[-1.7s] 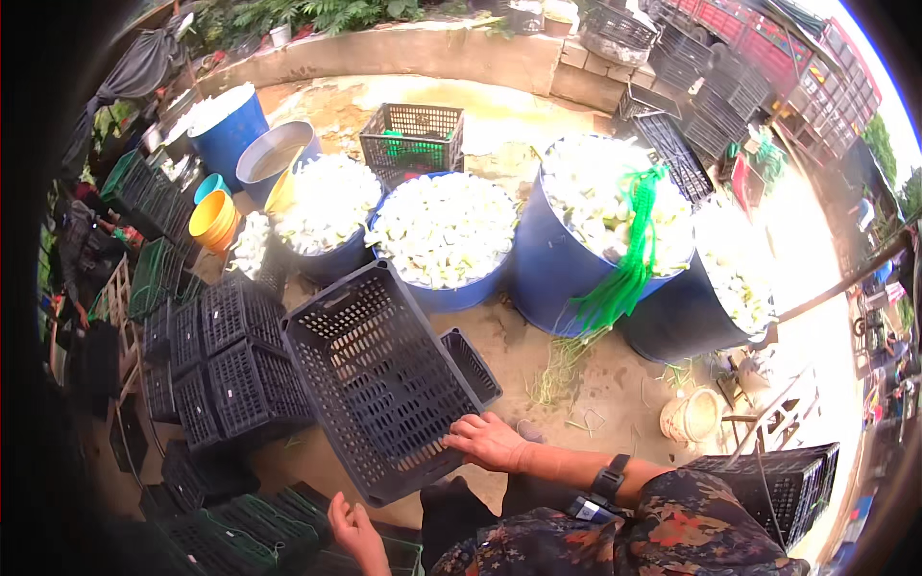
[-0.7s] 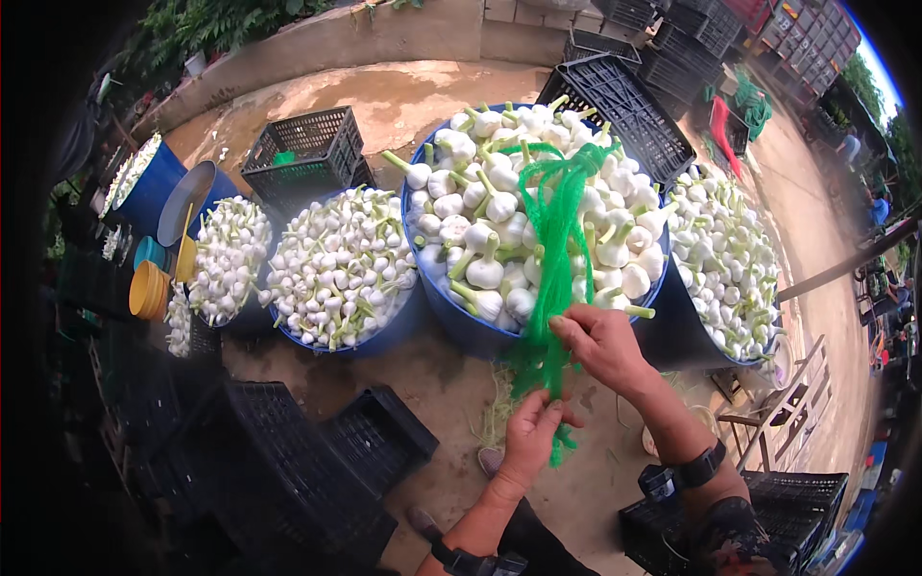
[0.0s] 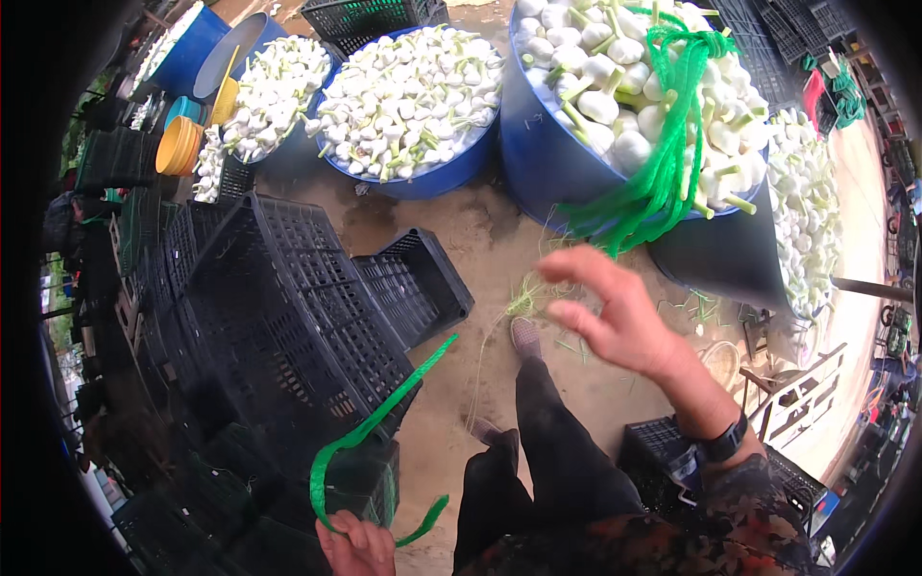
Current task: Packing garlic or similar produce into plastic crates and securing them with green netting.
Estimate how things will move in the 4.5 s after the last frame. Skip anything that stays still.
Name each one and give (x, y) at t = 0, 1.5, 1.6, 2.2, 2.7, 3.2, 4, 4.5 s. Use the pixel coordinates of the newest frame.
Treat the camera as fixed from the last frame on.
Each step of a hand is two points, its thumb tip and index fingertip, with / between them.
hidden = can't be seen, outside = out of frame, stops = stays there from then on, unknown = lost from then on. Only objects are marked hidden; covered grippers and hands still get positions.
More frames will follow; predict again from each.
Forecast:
green mesh net: (339, 446) hidden outside outside outside (377, 575) (317, 566) (242, 517)
right hand: (553, 313)/(548, 266) (664, 509)/(664, 489) (579, 567)/(564, 554) outside outside (363, 571)/(358, 566) outside/(368, 571) (460, 431)/(412, 326)

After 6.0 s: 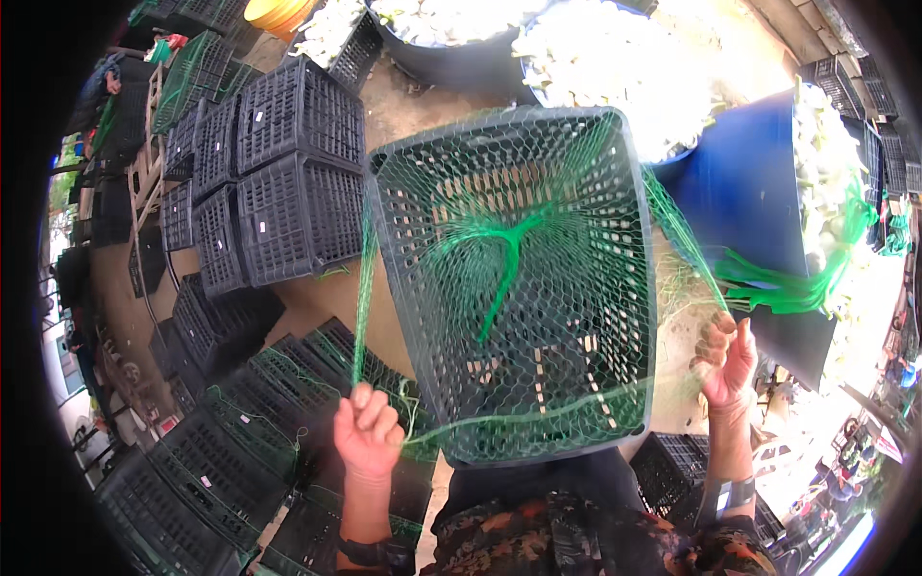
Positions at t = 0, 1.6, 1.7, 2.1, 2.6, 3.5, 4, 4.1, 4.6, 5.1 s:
black plastic crate: (511, 285) (520, 281) (529, 282) (384, 378) hidden hidden hidden hidden hidden hidden
green mesh net: (507, 252) (524, 293) (536, 294) (408, 443) hidden hidden hidden hidden hidden hidden
left hand: (348, 403)/(363, 404) (441, 419)/(436, 406) (437, 422)/(444, 403) (407, 560)/(397, 525) unknown
right hand: (743, 323)/(725, 316) (621, 357)/(629, 316) (627, 351)/(630, 316) (671, 414)/(670, 336) unknown

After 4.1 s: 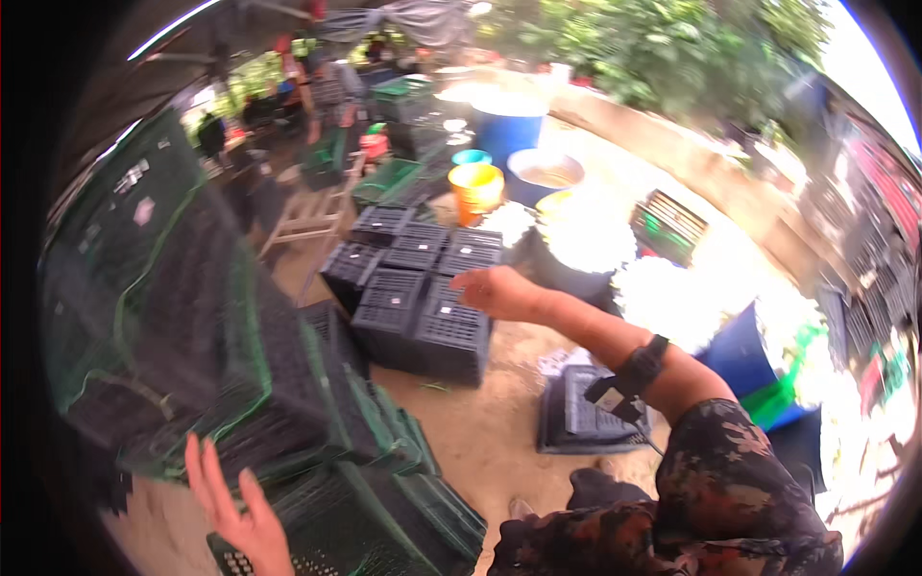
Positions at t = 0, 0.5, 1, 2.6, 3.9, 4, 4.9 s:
black plastic crate: (598, 402) (598, 402) (598, 402) (598, 402) (630, 373) (630, 372) (611, 409)
green mesh net: hidden hidden hidden (673, 434) outside outside (592, 467)
left hand: (242, 471)/(212, 442) (550, 461)/(546, 442) (718, 421)/(723, 412) (665, 495)/(654, 485) outside outside (588, 464)/(585, 460)
right hand: (477, 309)/(468, 295) (757, 449)/(759, 446) (796, 386)/(797, 395) (676, 419)/(673, 434) (663, 332)/(660, 321) (669, 330)/(665, 318) (630, 477)/(624, 476)

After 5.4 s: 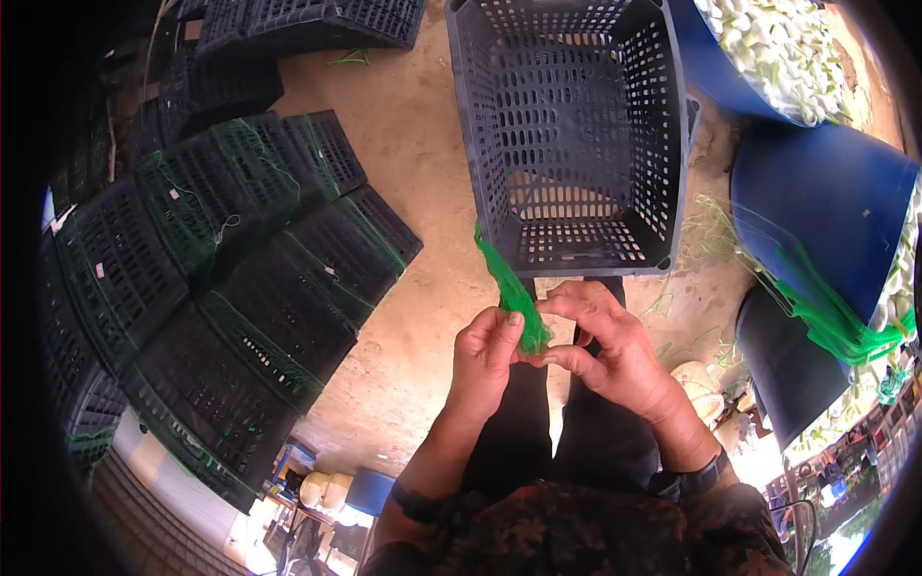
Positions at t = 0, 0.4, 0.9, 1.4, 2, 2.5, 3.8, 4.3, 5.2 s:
green mesh net: (516, 300) (522, 304) (499, 275) (542, 267) (560, 280) (522, 231) (608, 364) (640, 190) (551, 61)
left hand: (510, 314)/(530, 321) (516, 313)/(537, 320) (506, 288)/(517, 278) (575, 322)/(559, 299) (511, 312)/(501, 306) (335, 243)/(327, 235) (342, 397)/(350, 403) (410, 192)/(407, 199) (433, 118)/(434, 139)
right hand: (552, 334)/(556, 310) (583, 312)/(575, 269) (598, 326)/(618, 302) (569, 305)/(573, 288) (629, 231)/(628, 224) (805, 244)/(813, 223) (811, 192)/(805, 196) (880, 189)/(873, 187) (718, 110)/(715, 138)

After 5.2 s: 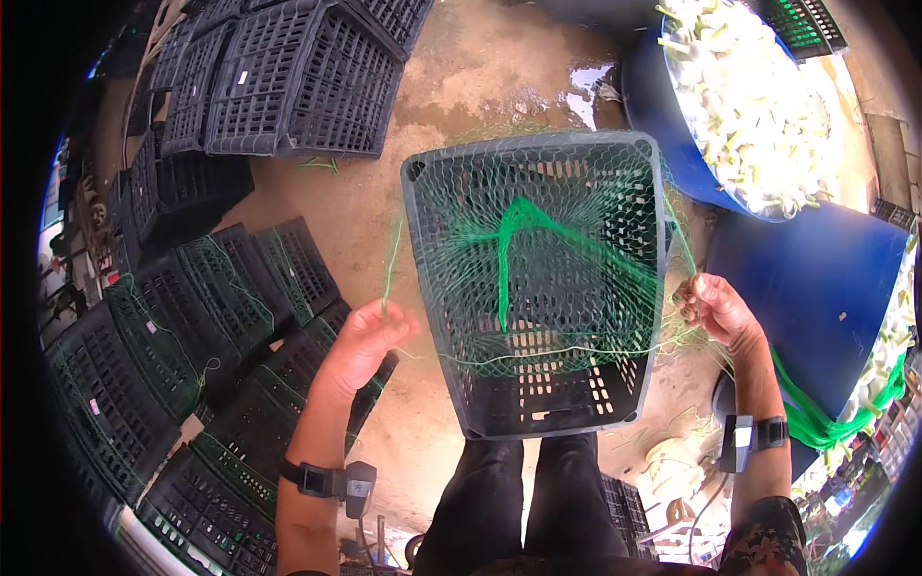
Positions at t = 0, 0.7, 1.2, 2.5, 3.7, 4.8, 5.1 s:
black plastic crate: (536, 281) (536, 281) (536, 281) (536, 281) (569, 328) (564, 282) (571, 353)
green mesh net: (521, 238) (556, 291) (558, 308) (564, 305) (590, 323) (568, 318) (591, 422)
left hand: (397, 313)/(400, 330) (376, 420)/(376, 413) (464, 453)/(482, 440) (488, 440)/(476, 423) (474, 429)/(471, 421) (498, 415)/(483, 392) (519, 561)/(480, 541)
right hand: (699, 268)/(692, 295) (680, 443)/(657, 440) (676, 449)/(658, 449) (628, 412)/(623, 412) (653, 407)/(642, 398) (661, 361)/(665, 340) (740, 431)/(743, 395)

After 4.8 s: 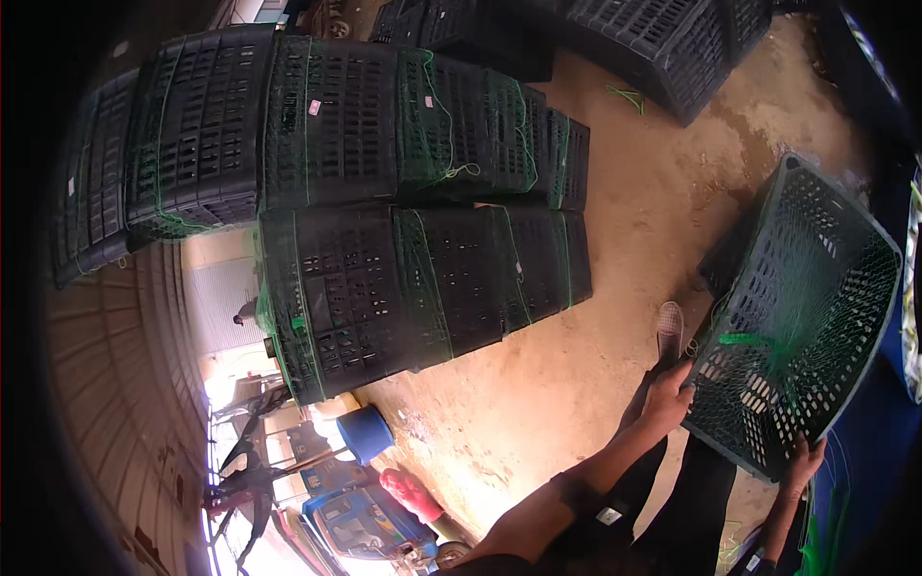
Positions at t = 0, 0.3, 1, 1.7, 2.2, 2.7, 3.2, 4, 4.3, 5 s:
black plastic crate: (792, 317) (823, 345) (197, 337) (239, 287) (239, 287) (239, 287) (239, 287) (239, 287) hidden hidden
green mesh net: (781, 346) (811, 401) (159, 435) (188, 386) (187, 367) (192, 369) (203, 340) hidden hidden hidden
left hand: (691, 384)/(694, 356) (652, 512)/(652, 468) (267, 551)/(241, 513) (225, 423)/(226, 415) (245, 411)/(249, 413) (226, 396)/(234, 382) (262, 380)/(261, 381) (447, 422)/(450, 410) (579, 455)/(584, 443) (768, 449)/(775, 443)
right hand: (801, 436)/(812, 423) (841, 503)/(858, 474) unknown

